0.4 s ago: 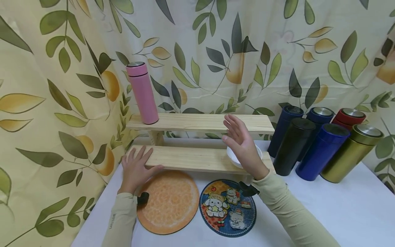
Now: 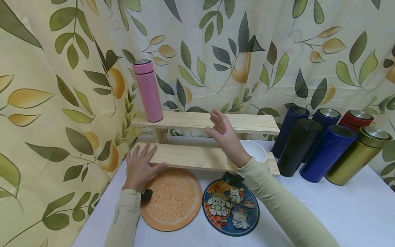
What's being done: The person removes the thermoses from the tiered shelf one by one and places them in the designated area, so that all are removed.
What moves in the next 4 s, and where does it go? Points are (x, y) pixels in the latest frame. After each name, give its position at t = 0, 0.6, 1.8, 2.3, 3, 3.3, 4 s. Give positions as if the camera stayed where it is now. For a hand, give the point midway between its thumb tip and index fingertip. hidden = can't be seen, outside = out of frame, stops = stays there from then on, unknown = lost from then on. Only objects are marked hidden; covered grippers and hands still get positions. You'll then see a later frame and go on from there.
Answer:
pink thermos: (149, 91) (149, 91) (149, 90) (151, 92) (162, 98) (169, 100) (193, 111)
right hand: (217, 118) (188, 108) (156, 94) (157, 103) (166, 108) (173, 110) (195, 124)

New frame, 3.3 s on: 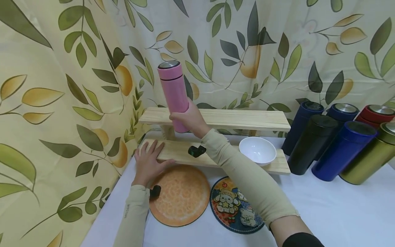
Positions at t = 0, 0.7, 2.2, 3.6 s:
pink thermos: (175, 97) (200, 108) (310, 136) (326, 163)
right hand: (180, 108) (202, 121) (296, 146) (317, 165)

